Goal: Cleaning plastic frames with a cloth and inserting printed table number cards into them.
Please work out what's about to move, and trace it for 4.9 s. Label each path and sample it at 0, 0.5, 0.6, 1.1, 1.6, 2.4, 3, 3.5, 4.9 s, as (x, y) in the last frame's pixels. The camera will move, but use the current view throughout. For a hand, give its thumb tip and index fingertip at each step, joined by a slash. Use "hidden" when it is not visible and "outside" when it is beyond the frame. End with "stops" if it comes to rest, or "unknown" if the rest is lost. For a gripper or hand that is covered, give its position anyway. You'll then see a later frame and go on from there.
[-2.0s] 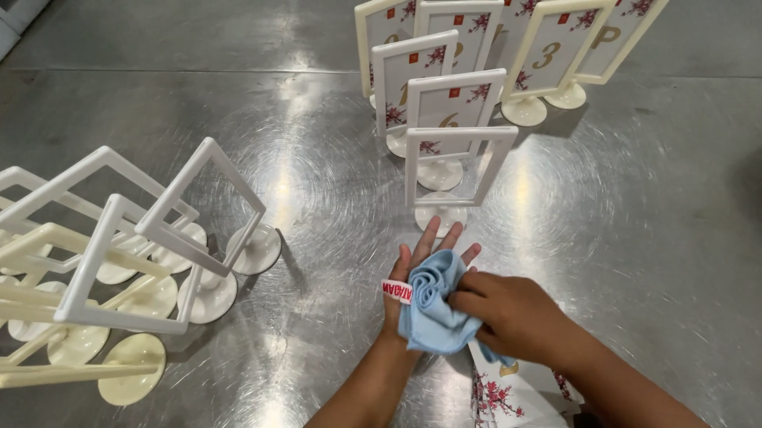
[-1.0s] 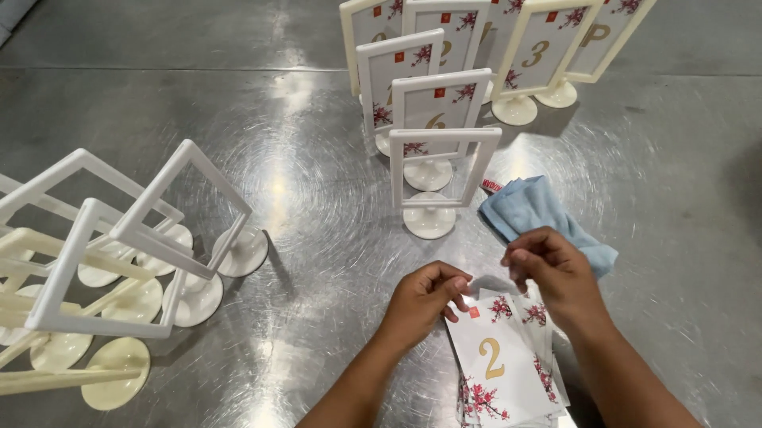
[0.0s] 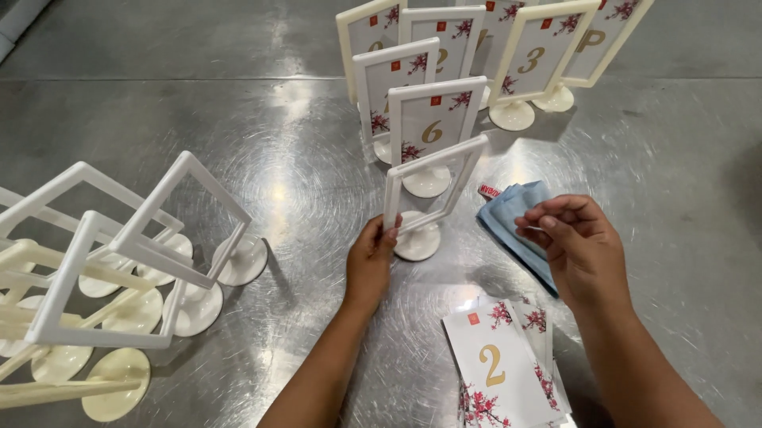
white plastic stand frame: (431, 190) (405, 227) (406, 227) (414, 230) (425, 236) (433, 238) (439, 245) (423, 242) (419, 174)
clear plastic sheet: (533, 214) (547, 211) (549, 210) (556, 220) (530, 205) (530, 203) (476, 232) (423, 240) (419, 172)
left hand: (395, 229)/(398, 214) (355, 244)/(362, 231) (357, 244)/(364, 231) (361, 247)/(370, 234) (375, 252)/(384, 241) (381, 256)/(389, 243) (394, 263)/(393, 247) (395, 265)/(397, 263) (448, 298)/(428, 257)
right hand: (549, 218)/(551, 207) (562, 198)/(564, 196) (558, 200)/(561, 199) (555, 206)/(556, 201) (524, 223)/(517, 218) (540, 220)/(583, 188) (537, 224)/(539, 217) (453, 256)/(450, 250) (481, 301)/(469, 269)

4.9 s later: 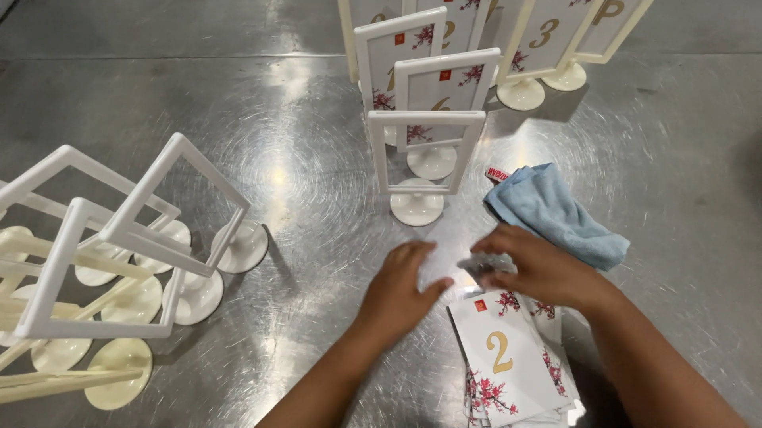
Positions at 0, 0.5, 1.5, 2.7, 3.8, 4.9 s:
light blue cloth: (554, 214) (554, 214) (554, 214) (446, 233) (406, 311) (446, 246)
number 2 floral card: (500, 351) (496, 325) (462, 287) (445, 287) (426, 249) (415, 253)
left hand: (453, 284)/(431, 242) (460, 294)/(455, 277) (404, 242)/(479, 238) (402, 262)/(449, 246) (380, 248)/(440, 241) (376, 243)/(425, 225)
right hand: (486, 287)/(474, 254) (506, 295)/(499, 260) (486, 233)/(497, 193) (465, 268)/(456, 228) (438, 328)/(423, 301) (469, 279)/(457, 244)

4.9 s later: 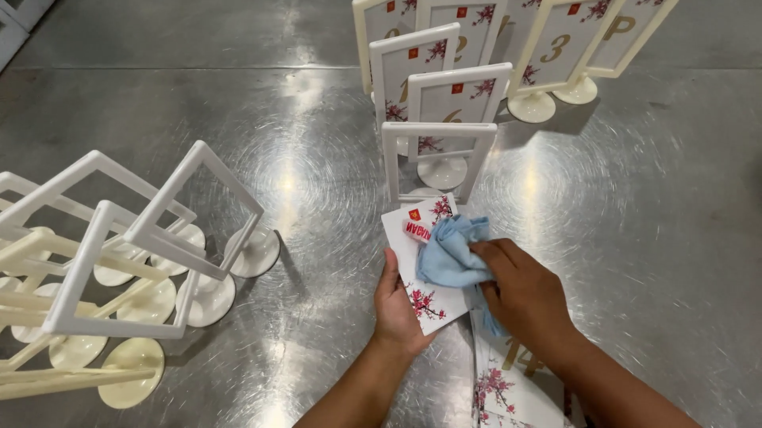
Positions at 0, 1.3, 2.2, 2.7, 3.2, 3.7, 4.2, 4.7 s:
light blue cloth: (456, 256) (485, 253) (427, 300) (417, 325) (422, 320) (441, 286) (471, 251) (524, 207)
number 2 floral card: (426, 262) (467, 298) (440, 247) (434, 254) (435, 252) (454, 251) (459, 295) (448, 253)
left hand: (386, 251)/(435, 235) (433, 282)/(470, 267) (395, 259)/(448, 252) (381, 250)/(447, 247) (375, 256)/(449, 253) (400, 266)/(458, 258) (441, 278)/(466, 271) (437, 265)/(440, 248)
right hand: (478, 290)/(467, 254) (499, 267)/(499, 237) (456, 322)/(446, 289) (452, 340)/(435, 313) (455, 331)/(441, 301) (467, 302)/(460, 269) (492, 273)/(486, 244) (506, 240)/(515, 212)

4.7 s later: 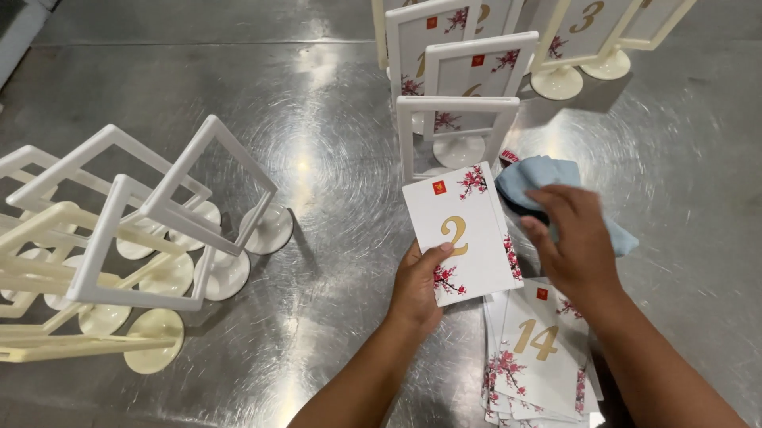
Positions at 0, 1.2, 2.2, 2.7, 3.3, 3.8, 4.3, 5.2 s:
light blue cloth: (542, 188) (521, 186) (478, 214) (479, 212) (458, 229) (448, 252) (429, 281) (451, 240)
number 2 floral card: (461, 234) (431, 243) (465, 266) (462, 258) (450, 275) (426, 216) (432, 224) (468, 252)
left hand: (448, 247)/(452, 229) (405, 231)/(441, 215) (425, 256)/(468, 244) (425, 242)/(470, 230) (404, 241)/(460, 228) (396, 233)/(448, 223) (384, 235)/(444, 217) (429, 250)/(471, 239)
right hand: (522, 222)/(533, 193) (550, 210)/(558, 186) (495, 251)/(480, 224) (498, 254)/(483, 222) (482, 280)/(458, 247) (473, 291)/(443, 277) (467, 314)/(431, 299) (473, 288)/(447, 257)

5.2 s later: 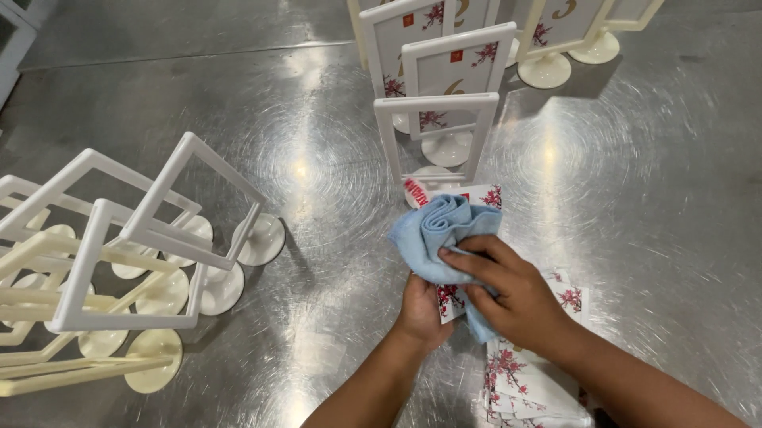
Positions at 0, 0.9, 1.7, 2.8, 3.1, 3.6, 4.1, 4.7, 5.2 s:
light blue cloth: (443, 240) (425, 258) (479, 213) (607, 235) stops
white plastic stand frame: (435, 143) (435, 143) (435, 143) (435, 143) (435, 143) (431, 181) (450, 205) (454, 206) (459, 217)
clear plastic sheet: (435, 140) (435, 140) (435, 140) (435, 140) (435, 140) (431, 179) (450, 205) (454, 206) (459, 215)
number 2 floral card: (462, 250) (436, 213) (402, 216) (554, 196) (541, 200) (558, 203) stops
left hand: (423, 250)/(465, 236) (392, 236)/(452, 216) (385, 229)/(399, 210) (442, 240)/(452, 242) (377, 197)/(378, 184) (389, 195)/(397, 184) (403, 217)/(407, 210) (410, 224)/(408, 219) (416, 233)/(412, 230)
right hand: (468, 287)/(439, 257) (458, 296)/(429, 280) (511, 246)/(483, 227) (573, 190)/(623, 136) (531, 199)/(550, 148) (474, 209)/(472, 169) (483, 214)/(478, 208) (489, 216)/(487, 211) (510, 209)/(497, 205)

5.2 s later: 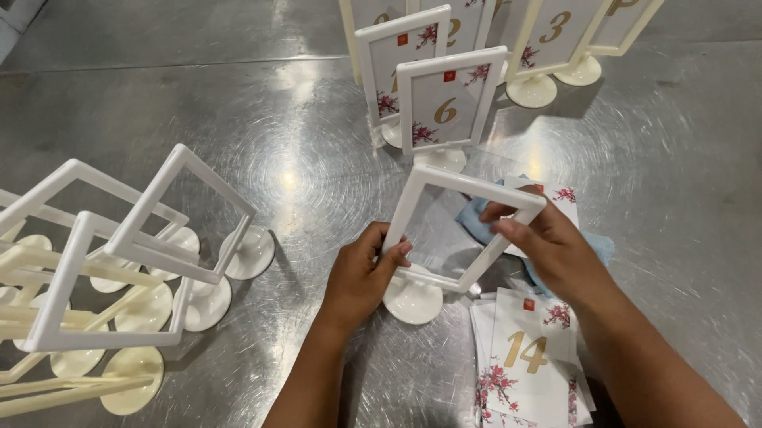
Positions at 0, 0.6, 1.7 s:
white plastic stand frame: (452, 233) (412, 211) (443, 234)
clear plastic sheet: (452, 231) (414, 209) (445, 233)
number 2 floral card: (548, 216) (535, 206) (628, 181)
left hand: (409, 247)/(404, 244) (377, 236)/(382, 231) (403, 256)/(404, 249)
right hand: (500, 225)/(488, 221) (555, 195)/(571, 149) (654, 184)/(677, 176)

